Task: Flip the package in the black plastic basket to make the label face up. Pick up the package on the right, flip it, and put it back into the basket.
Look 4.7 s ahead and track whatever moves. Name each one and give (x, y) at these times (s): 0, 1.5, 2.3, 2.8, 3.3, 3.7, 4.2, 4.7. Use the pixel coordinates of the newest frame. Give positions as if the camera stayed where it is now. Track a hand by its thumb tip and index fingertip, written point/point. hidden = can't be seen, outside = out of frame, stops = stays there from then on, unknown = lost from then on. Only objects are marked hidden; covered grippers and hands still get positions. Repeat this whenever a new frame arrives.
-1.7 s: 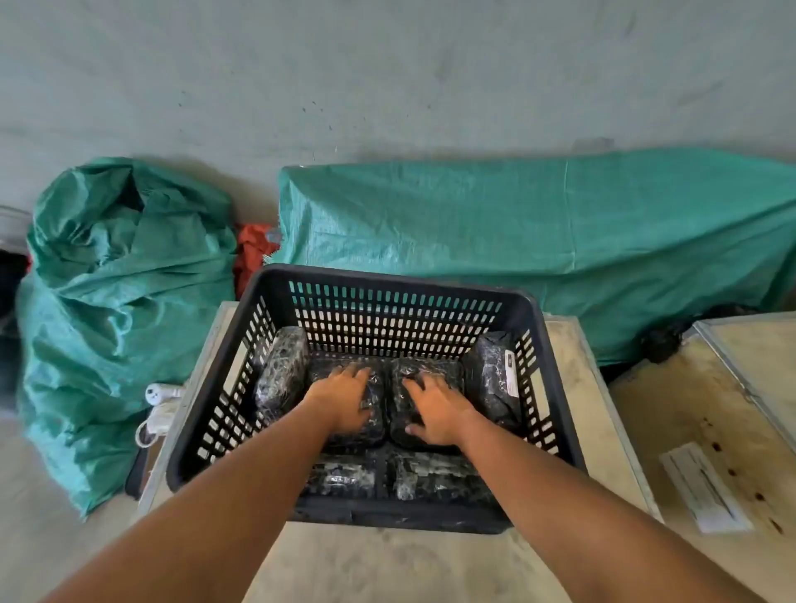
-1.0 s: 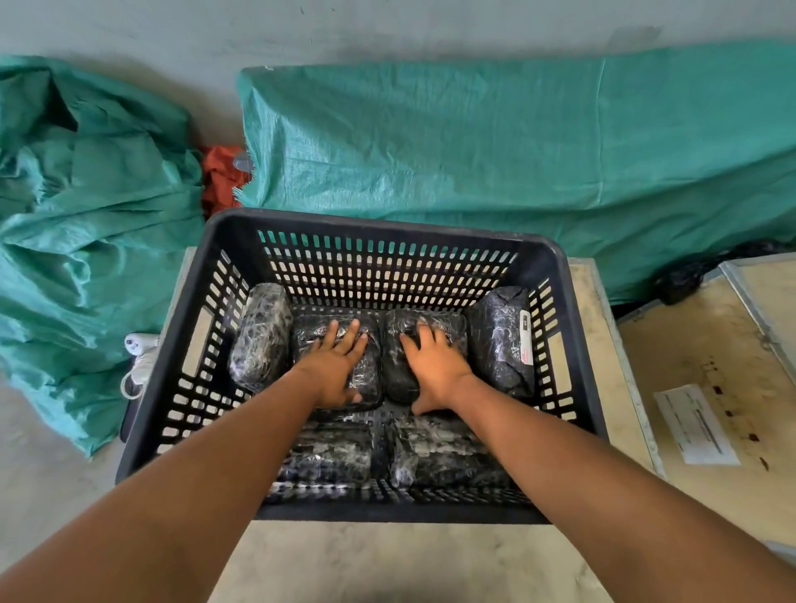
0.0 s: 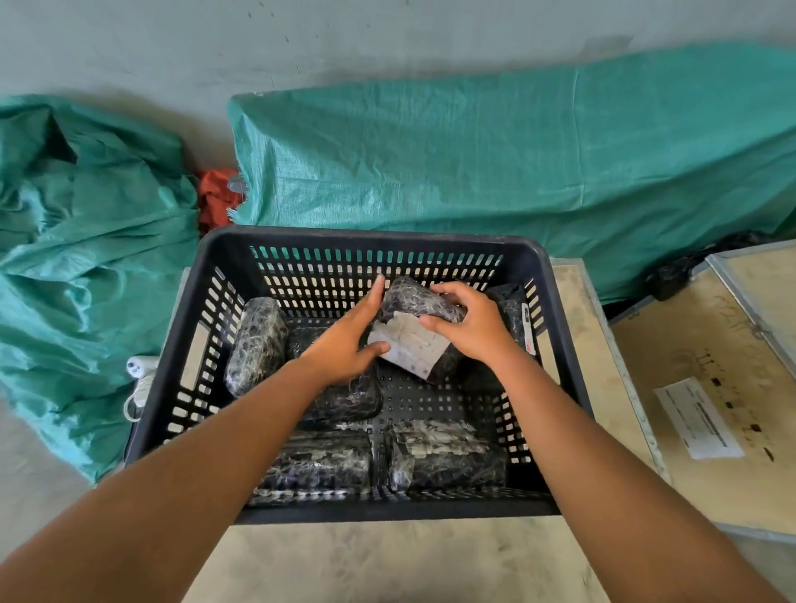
black wrapped package with white label: (414, 332) (425, 355) (428, 384) (428, 384) (428, 384) (428, 384) (428, 384) hidden
matte black package with red-printed label: (512, 317) (512, 317) (480, 341) (490, 326) (459, 298) (448, 304) (437, 323) (417, 348)
left hand: (391, 344)/(380, 275) (416, 373)/(401, 330) (423, 392)/(421, 341) (465, 378)/(458, 312) (441, 317)/(426, 255) (379, 274)/(352, 171) (417, 311)/(399, 255) (411, 355)/(398, 295)
right hand: (420, 321)/(430, 291) (437, 346)/(440, 306) (465, 326)/(475, 298) (494, 290)/(503, 262) (511, 233)/(539, 184) (485, 294)/(514, 214) (450, 330)/(457, 266) (433, 364)/(444, 306)

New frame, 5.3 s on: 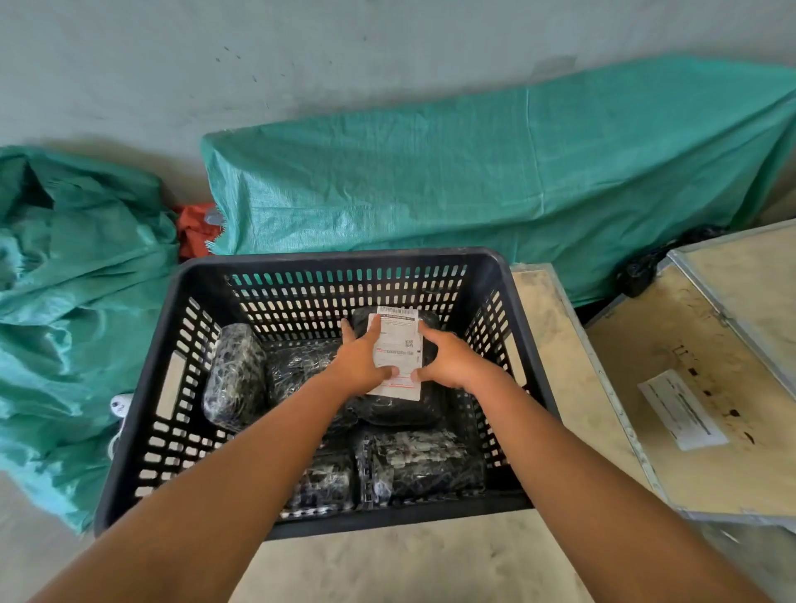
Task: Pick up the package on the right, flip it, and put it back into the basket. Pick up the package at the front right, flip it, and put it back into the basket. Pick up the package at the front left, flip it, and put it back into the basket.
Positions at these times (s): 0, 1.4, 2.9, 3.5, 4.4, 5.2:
matte black package with red-printed label: (398, 364) hidden (399, 410) stops
bulky bubble-wrapped package with label: (417, 465) (418, 407) (398, 348) (398, 347) (406, 344) (406, 344)
black wrapped package with white label: (302, 375) (302, 375) (302, 375) (302, 375) (302, 375) (292, 346)
left hand: (394, 370)/(373, 313) (360, 392)/(399, 354) (382, 375)/(368, 313) (379, 374)/(363, 311) (190, 376)/(178, 314) (172, 378)/(176, 315)
right hand: (413, 379)/(420, 320) (479, 421)/(465, 381) (418, 345)/(419, 306) (418, 348)/(416, 312) (320, 442)/(287, 376) (313, 364)/(273, 323)

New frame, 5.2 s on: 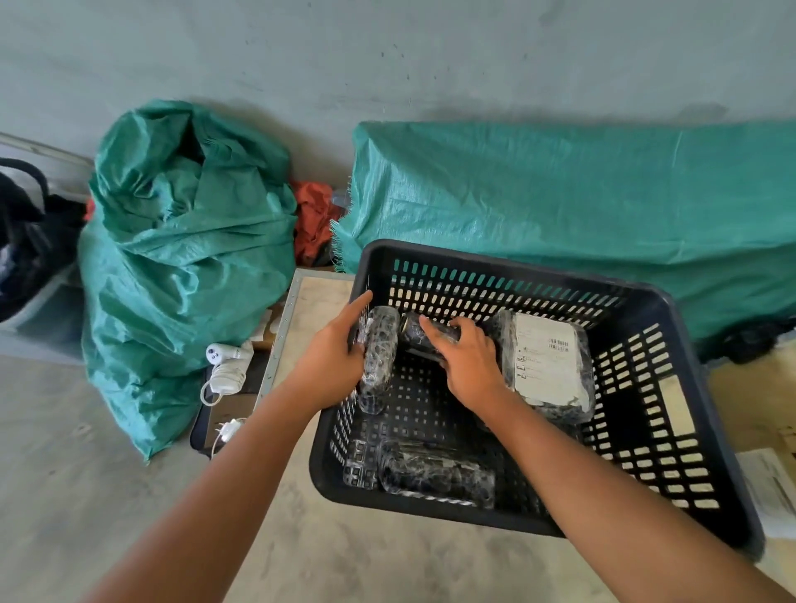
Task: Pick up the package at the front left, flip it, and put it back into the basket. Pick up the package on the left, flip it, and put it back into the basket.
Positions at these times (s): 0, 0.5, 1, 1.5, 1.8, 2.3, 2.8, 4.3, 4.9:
black wrapped package with white label: (432, 339) (457, 349) (458, 361) (446, 366) (450, 359) (442, 368) (438, 367) (450, 406) (450, 406)
bubble-wrapped package with white label: (378, 354) (378, 354) (378, 354) (378, 354) (378, 354) (378, 354) (378, 354) (387, 361) (465, 354)
left hand: (356, 347)/(369, 290) (419, 328)/(436, 271) (442, 363)/(445, 296) (432, 366)/(433, 301) (424, 369)/(430, 302) (422, 380)/(422, 325) (416, 385)/(403, 336) (363, 340)/(362, 292) (435, 344)/(412, 251)
right hand: (450, 361)/(426, 314) (458, 327)/(457, 299) (470, 326)/(464, 299) (460, 346)/(454, 309) (465, 371)/(457, 348) (458, 380)/(455, 328) (440, 391)/(461, 350) (371, 379)/(384, 335) (498, 325)/(484, 294)

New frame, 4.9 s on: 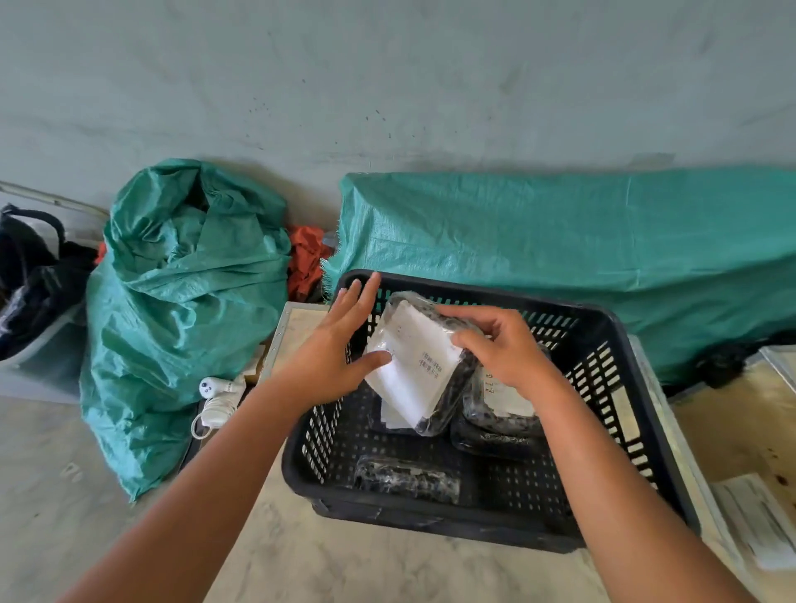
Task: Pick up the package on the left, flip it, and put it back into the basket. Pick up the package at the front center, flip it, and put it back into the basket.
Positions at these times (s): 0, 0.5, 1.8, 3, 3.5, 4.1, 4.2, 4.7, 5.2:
bubble-wrapped package with white label: (419, 361) (467, 353) (416, 372) (451, 397) stops
bubble-wrapped package with white label: (407, 480) (407, 480) (407, 480) (409, 481) (413, 460) (421, 419) (425, 401) (469, 323) (437, 349)
left hand: (391, 351)/(371, 274) (423, 388)/(422, 296) (396, 406)/(390, 346) (383, 489)/(408, 459) (386, 484)/(415, 418) (406, 402)/(445, 371) (410, 378)/(448, 344) (433, 334)/(451, 243) (418, 369)/(426, 313)
right hand: (449, 337)/(436, 310) (495, 304)/(476, 283) (414, 405)/(436, 357) (449, 500)/(428, 470) (445, 452)/(432, 445) (470, 420)/(465, 405) (470, 418)/(467, 390) (518, 338)/(526, 286) (468, 347)/(468, 311)

